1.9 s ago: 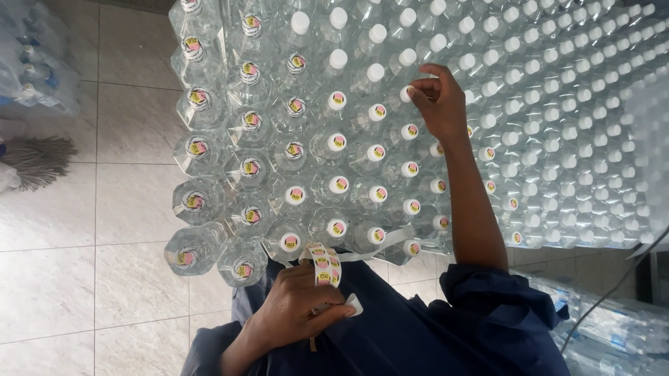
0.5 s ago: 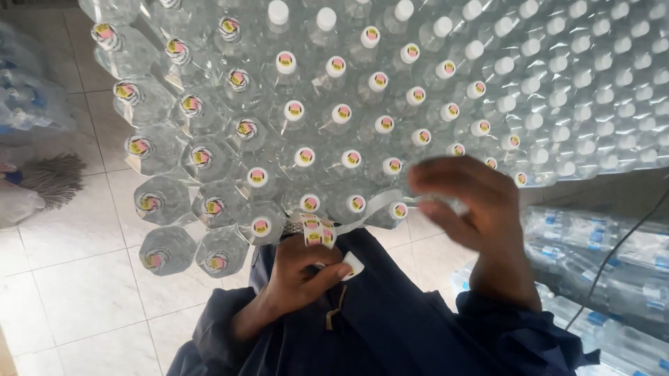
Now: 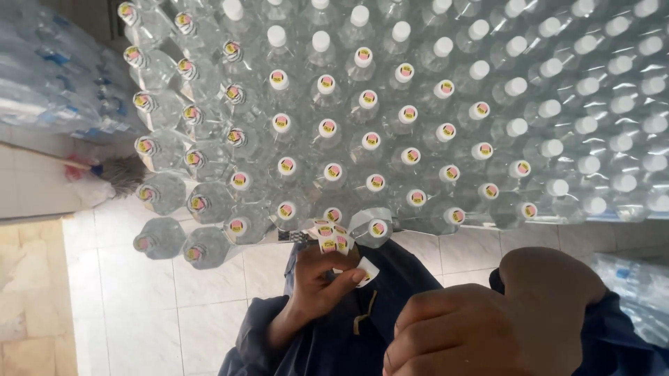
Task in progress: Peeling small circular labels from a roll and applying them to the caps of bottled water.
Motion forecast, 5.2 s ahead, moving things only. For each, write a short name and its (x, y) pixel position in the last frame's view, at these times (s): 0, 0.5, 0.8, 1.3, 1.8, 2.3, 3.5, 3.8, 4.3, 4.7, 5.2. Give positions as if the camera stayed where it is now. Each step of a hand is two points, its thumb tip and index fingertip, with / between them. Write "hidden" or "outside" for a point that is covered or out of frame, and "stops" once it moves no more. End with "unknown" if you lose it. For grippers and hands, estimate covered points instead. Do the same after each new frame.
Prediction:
strip of round labels on white backing: (333, 239) (367, 237) (357, 233) (327, 224) (321, 235) (329, 231) (326, 226) (326, 225) (324, 227) (328, 227) (333, 208)
round pink and yellow sticker: hidden hidden hidden (385, 237) (371, 243) (411, 194) (484, 63) stops
left hand: (362, 272)/(355, 275) (403, 267)/(392, 272) (393, 255)/(384, 260) (378, 245)/(366, 221) (369, 244)/(368, 240) (376, 250)/(363, 252) (371, 245)/(358, 249) (370, 244)/(358, 249) (370, 245)/(357, 249) (372, 247)/(361, 250) (387, 221)/(379, 228)
right hand: (411, 358)/(415, 350) (503, 314)/(490, 308) (443, 225)/(425, 209) (389, 242)/(387, 226) (377, 246)/(372, 232) (421, 209)/(418, 210) (491, 61)/(487, 65) (489, 62)/(486, 66) (482, 57)/(490, 45) (510, 48)/(493, 58) (394, 232)/(391, 215)

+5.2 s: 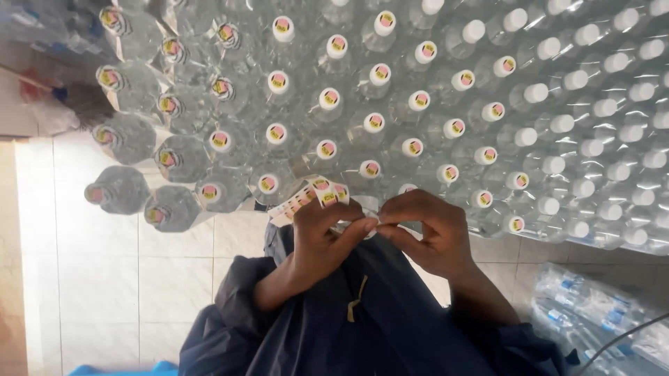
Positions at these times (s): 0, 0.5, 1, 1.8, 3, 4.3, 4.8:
strip of round labels on white backing: (319, 193) (313, 201) (312, 209) (299, 206) (304, 199) (332, 193) (320, 195)
round pink and yellow sticker: hidden (367, 226) (367, 232) (536, 144) (526, 136) stops
left hand: (374, 217)/(364, 222) (365, 228)/(365, 218) (361, 233)/(369, 224) (348, 236)/(335, 239) (351, 228)/(339, 229) (384, 234)/(370, 234) (379, 231)/(380, 220)
right hand: (379, 231)/(380, 213) (378, 229)/(376, 214) (377, 229)/(371, 228) (543, 145)/(537, 147) (536, 138)/(532, 138) (390, 258)/(395, 218) (384, 227)/(383, 214)

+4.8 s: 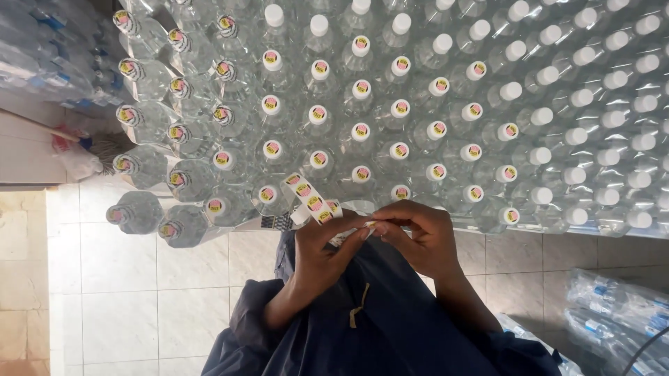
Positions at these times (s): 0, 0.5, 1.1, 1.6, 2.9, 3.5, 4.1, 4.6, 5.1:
strip of round labels on white backing: (314, 202) (330, 203) (323, 199) (324, 197) (316, 197) (292, 197) (288, 199) (285, 210) (280, 211)
round pink and yellow sticker: (370, 225) (389, 221) (541, 194) stops
round pink and yellow sticker: hidden hidden hidden hidden hidden (339, 205) (314, 195) (442, 39) (438, 39)
left hand: (372, 230)/(371, 219) (379, 228)/(370, 224) (370, 226)/(358, 225) (369, 226)/(359, 225) (365, 227)/(354, 226) (357, 233)/(345, 215) (343, 224)/(332, 220) (337, 237)/(325, 239) (332, 237)/(320, 240)
right hand: (377, 227)/(375, 214) (392, 221)/(391, 215) (549, 205)/(543, 201) (547, 202)/(543, 199) (577, 185)/(572, 185) (361, 226)/(359, 211) (351, 216)/(350, 213) (449, 38)/(451, 35) (443, 38)/(443, 38)

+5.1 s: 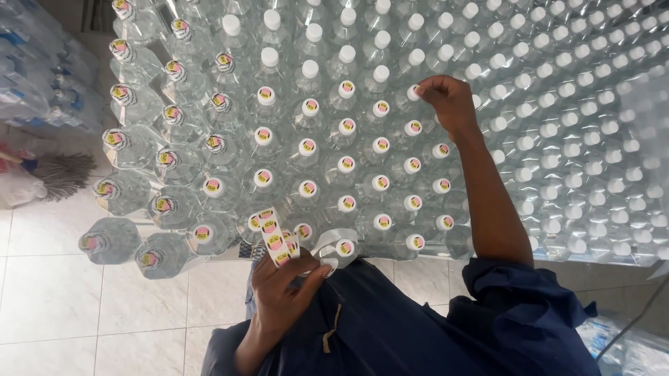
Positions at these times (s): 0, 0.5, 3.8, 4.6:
strip of round labels on white backing: (277, 239) (277, 236) (306, 225) (311, 222)
left hand: (328, 265)/(316, 268) (329, 262)/(317, 264) (349, 250)/(351, 247) (356, 242)/(362, 235)
right hand: (418, 90)/(417, 90) (422, 85)/(420, 75) (582, 342)/(587, 307) (368, 245)/(366, 234)

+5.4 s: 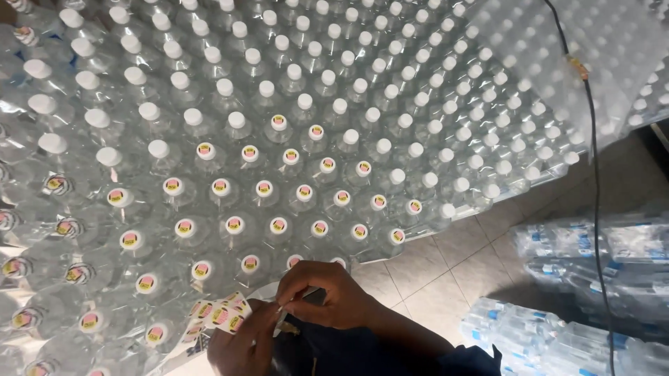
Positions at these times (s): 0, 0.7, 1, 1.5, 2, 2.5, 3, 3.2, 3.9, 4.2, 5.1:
strip of round labels on white backing: (224, 314) (233, 307) (225, 347) (205, 351) (213, 344) (217, 340) (219, 345) (229, 340) (280, 312) (280, 314) outside
round pink and yellow sticker: (282, 310) (294, 279) (372, 178) (396, 176) stops
round pink and yellow sticker: hidden hidden hidden hidden hidden hidden hidden hidden (347, 295) (342, 300) (160, 145)
left hand: (271, 308)/(275, 308) (297, 313)/(282, 324) (288, 365)/(269, 370) (271, 360)/(261, 367) (279, 353)/(265, 362) (281, 347)/(266, 359) (287, 353)/(270, 362) (294, 343)/(280, 350) (344, 304)/(340, 294) (340, 307)/(337, 301) outside
right hand: (285, 303)/(282, 301) (312, 281)/(308, 280) (382, 191)/(383, 187) (408, 176)/(402, 180) (406, 175)/(402, 177) (402, 174)/(407, 170) (411, 166)/(402, 167) (373, 204)/(376, 200) (350, 300)/(343, 286) (348, 300)/(342, 297) (156, 143)/(166, 144)

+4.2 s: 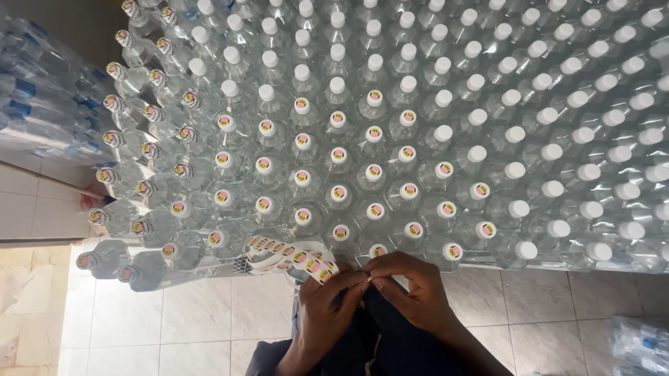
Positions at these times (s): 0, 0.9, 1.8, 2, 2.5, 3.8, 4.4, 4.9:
strip of round labels on white backing: (310, 263) (198, 291) hidden hidden (190, 238) (163, 229) (161, 214) (173, 215)
round pink and yellow sticker: (369, 277) (271, 88) (281, 92) (283, 93) (275, 98) (238, 91) (238, 91) hidden
round pink and yellow sticker: hidden hidden hidden hidden hidden (207, 220) (199, 210) (235, 81)
left hand: (365, 282)/(365, 276) (250, 322)/(240, 326) unknown
right hand: (375, 280)/(370, 275) (268, 85)/(276, 89) (282, 87)/(281, 87) (280, 87)/(283, 82) (272, 85)/(273, 80) (208, 223)/(202, 210) (198, 206)/(196, 202) (234, 80)/(240, 81)

